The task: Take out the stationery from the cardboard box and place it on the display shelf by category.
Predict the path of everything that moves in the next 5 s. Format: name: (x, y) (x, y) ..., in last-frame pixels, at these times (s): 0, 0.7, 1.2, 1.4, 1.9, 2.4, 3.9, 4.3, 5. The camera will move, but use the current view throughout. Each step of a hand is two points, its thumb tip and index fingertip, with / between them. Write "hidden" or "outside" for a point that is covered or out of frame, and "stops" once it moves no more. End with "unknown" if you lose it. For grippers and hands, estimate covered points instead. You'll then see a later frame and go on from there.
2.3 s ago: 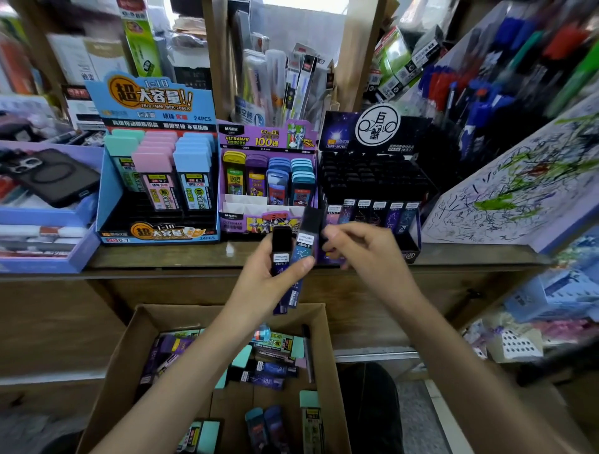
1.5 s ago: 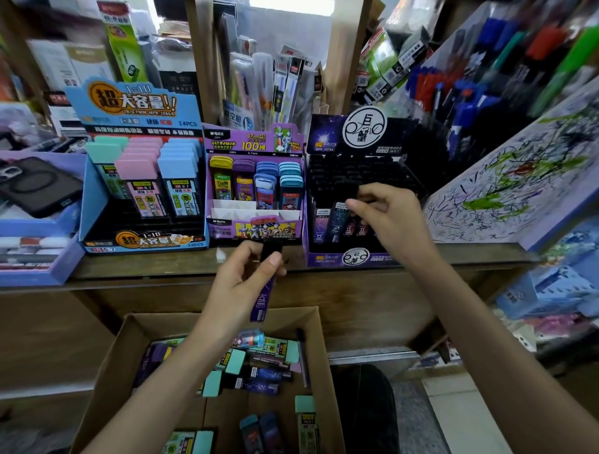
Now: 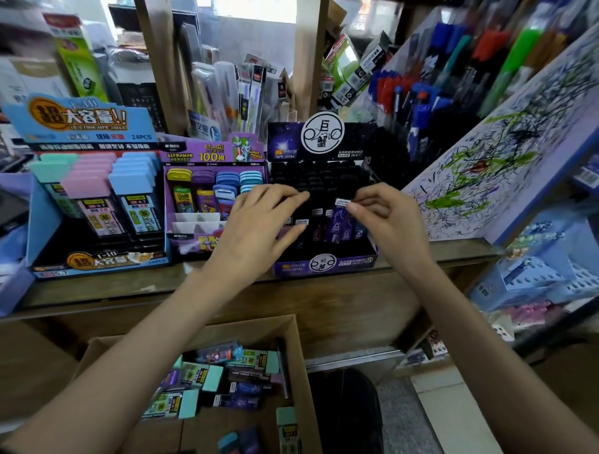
purple starry lead case with black cap: (339, 218) (318, 232) stops
blue-capped Ultraman lead case: (250, 443) (250, 443) (250, 443) (250, 443) (253, 450) outside (236, 378) (269, 343) (329, 210)
teal-capped Ultraman lead case: (230, 446) (230, 446) (230, 446) (230, 446) (230, 446) outside (216, 366) (247, 330) (219, 259)
wide mint-green lead case: outside outside outside outside outside outside (214, 424) (244, 384) (232, 289)
left hand: (302, 223)/(304, 192) (296, 216)/(299, 185) (207, 387)/(216, 368) (158, 453)/(165, 424) outside/(165, 433) outside/(158, 450) (236, 400)/(232, 371) (264, 366)/(256, 334) (239, 288)/(236, 265)
right hand: (346, 205)/(349, 197) (323, 219)/(327, 213) (281, 343)/(277, 337) (245, 419)/(245, 409) outside/(226, 416) (238, 452)/(239, 432) (232, 336)/(238, 314) (289, 295)/(290, 288) (347, 178)/(345, 179)

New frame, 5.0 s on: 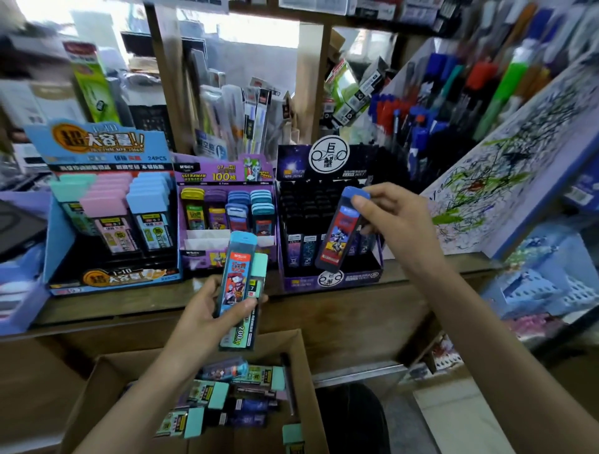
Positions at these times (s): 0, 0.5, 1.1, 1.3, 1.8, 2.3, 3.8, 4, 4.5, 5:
blue-capped Ultraman lead case: (342, 229) (245, 201) (248, 219) (249, 214) stops
teal-capped Ultraman lead case: (235, 276) (152, 275) (153, 280) (168, 280) (203, 251) (257, 206) hidden hidden hidden hidden
wide mint-green lead case: (247, 304) (168, 304) (168, 313) (185, 318) (171, 323) (155, 318) (123, 192) (61, 166) (79, 210) (85, 214)
left hand: (253, 303)/(248, 281) (172, 301)/(168, 276) (171, 307)/(171, 286) (188, 312)/(187, 291) (174, 309)/(183, 300) (157, 305)/(164, 296) (58, 269)/(41, 252) (49, 268)/(27, 259) (70, 275)/(38, 266) (70, 274)/(42, 264)
right hand: (356, 198)/(354, 199) (234, 173)/(238, 169) (217, 194)/(224, 180) (167, 237)/(172, 231) (224, 215)/(217, 208) (264, 181)/(258, 177) (129, 156)/(132, 152) (63, 130)/(73, 126) (51, 182)/(58, 176) (65, 187)/(63, 174)

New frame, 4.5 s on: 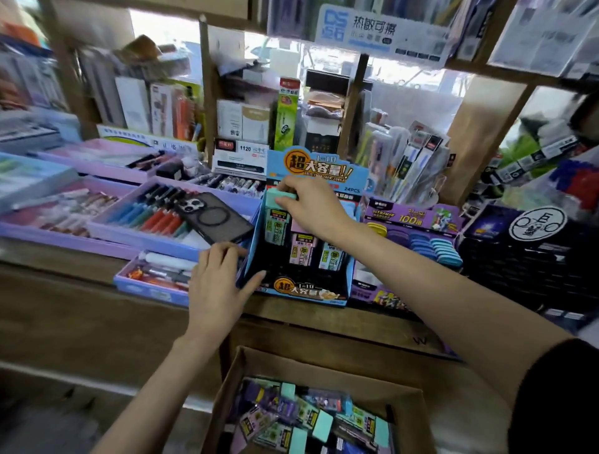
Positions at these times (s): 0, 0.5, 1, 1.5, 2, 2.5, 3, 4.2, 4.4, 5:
indigo starry lead case with black cap: hidden hidden hidden hidden hidden outside outside outside outside (479, 409)
green starry lead case with black cap: hidden hidden hidden hidden hidden outside (319, 453) (359, 413) (352, 425) (412, 424)
yellow Ultraman lead case: hidden hidden hidden hidden outside outside outside (315, 438) (331, 434) (379, 427)
wide pink lead case: hidden hidden hidden hidden outside outside outside (321, 399) (330, 387) (379, 369)
left hand: (260, 274)/(240, 259) (261, 273)/(243, 258) (254, 279)/(242, 259) outside outside outside outside (330, 415)/(331, 402) (351, 415)/(341, 395) (402, 410)/(384, 376)
right hand: (275, 194)/(277, 189) (278, 200)/(278, 188) (293, 203)/(286, 195) (352, 445)/(347, 441) outside outside outside/(339, 446) (360, 445)/(360, 427) outside/(350, 430) (488, 397)/(475, 386)

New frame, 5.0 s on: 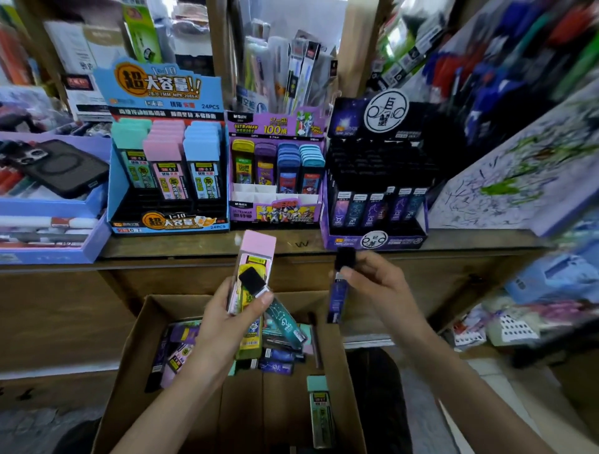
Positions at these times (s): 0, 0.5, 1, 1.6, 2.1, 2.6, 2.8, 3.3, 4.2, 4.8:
indigo starry lead case with black cap: (340, 285) (403, 195) (389, 210) stops
green starry lead case with black cap: (273, 308) (299, 257) (314, 254) (334, 256) (428, 191) (405, 211) stops
yellow Ultraman lead case: (251, 320) (279, 269) (294, 265) (312, 259) (310, 252) (306, 252) (305, 252) (293, 248) (228, 229) (242, 144)
wide pink lead case: (251, 273) (281, 222) (297, 218) (317, 213) (314, 217) (315, 221) (314, 220) (306, 214) (204, 227) (153, 233)
left hand: (269, 301)/(262, 280) (301, 249)/(292, 233) (316, 247)/(305, 225) (335, 241)/(325, 220) (319, 225)/(323, 217) (315, 226)/(322, 226) (312, 228)/(320, 226) (297, 221)/(313, 222) (230, 237)/(235, 221) (151, 234)/(174, 230)
right hand: (344, 273)/(335, 266) (410, 185)/(409, 175) (392, 193)/(399, 190) (332, 259)/(335, 247) (430, 190)/(440, 184) (403, 211)/(412, 201) (402, 209)/(409, 205) (328, 230)/(335, 228) (243, 191)/(234, 182) (254, 121)/(245, 113)

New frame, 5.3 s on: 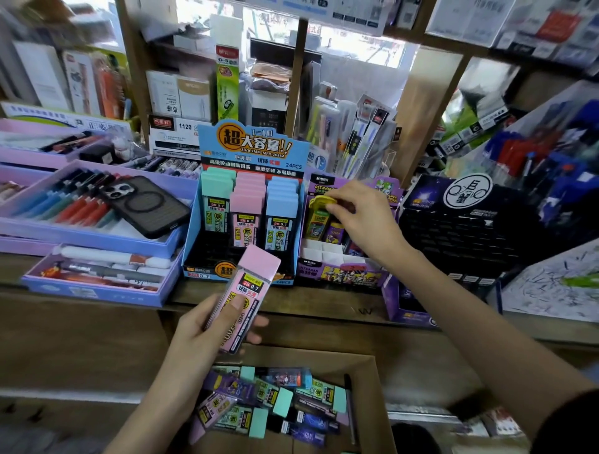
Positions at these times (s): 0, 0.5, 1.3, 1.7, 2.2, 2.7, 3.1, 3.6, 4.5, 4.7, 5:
wide pink lead case: (242, 299) (242, 302) (283, 212) (247, 221) (243, 225) (236, 226) (244, 228) stops
wide mint-green lead case: (323, 393) (323, 393) (323, 393) (323, 393) (323, 393) (323, 393) (323, 393) (323, 393) (323, 393) (309, 397) (303, 424)
purple Ultraman lead case: (230, 385) (230, 385) (230, 385) (230, 385) (230, 385) (230, 385) (230, 385) (230, 385) (233, 388) (237, 418) (245, 446)
wide pink lead case: (211, 413) (211, 413) (211, 413) (211, 413) (211, 413) (211, 413) (211, 413) (211, 413) (226, 434) (230, 439) outside
left hand: (241, 300)/(255, 294) (238, 302)/(253, 294) (236, 288)/(228, 255) (223, 292)/(222, 261) (223, 291)/(222, 261) (221, 291)/(222, 262) (221, 293)/(222, 262) (232, 325)/(233, 304) (242, 418)/(229, 372) (245, 441)/(236, 396) outside/(248, 418)
right hand: (327, 202)/(323, 190) (323, 209)/(325, 195) (300, 179)/(296, 178) (248, 190)/(251, 188) (244, 191)/(243, 187) (233, 192)/(233, 184) (256, 216)/(249, 197) (281, 244)/(276, 233) (311, 413)/(324, 379) (310, 424)/(318, 389) outside/(308, 422)

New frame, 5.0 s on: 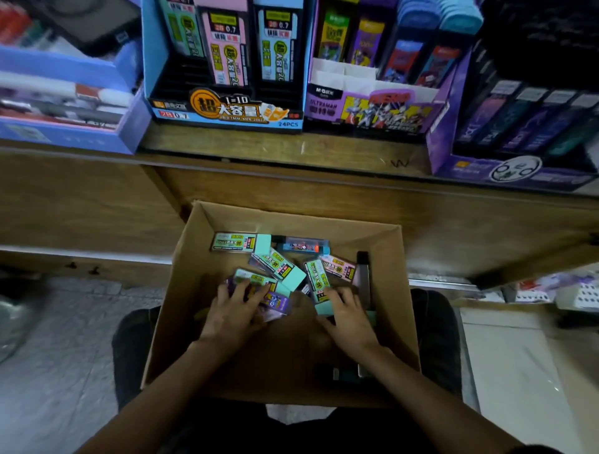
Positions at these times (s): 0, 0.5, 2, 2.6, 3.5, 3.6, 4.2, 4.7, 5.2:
wide mint-green lead case: (319, 285) (319, 293) (382, 218) outside (162, 4) (162, 4) (172, 2) stops
purple Ultraman lead case: (264, 299) (281, 310) (302, 198) (114, 75) (69, 64) (72, 66) (137, 64) (275, 86) (400, 100)
blue starry lead case with black cap: hidden hidden (316, 224) (99, 93) (29, 76) (30, 77) (106, 60) (413, 37) outside
wide pink lead case: (267, 315) (275, 326) (268, 352) hidden hidden hidden hidden hidden hidden
left hand: (267, 316)/(266, 277) (283, 322)/(273, 296) (311, 216)/(310, 210) (129, 103)/(136, 94) (90, 100)/(90, 87) (91, 102)/(91, 87) (146, 83)/(167, 91) (270, 94)/(280, 100) (394, 111)/(401, 117)
right hand: (317, 313)/(324, 283) (311, 298)/(323, 287) (357, 218)/(358, 189) outside outside outside (139, 46)/(163, 47) (395, 48)/(402, 36) outside

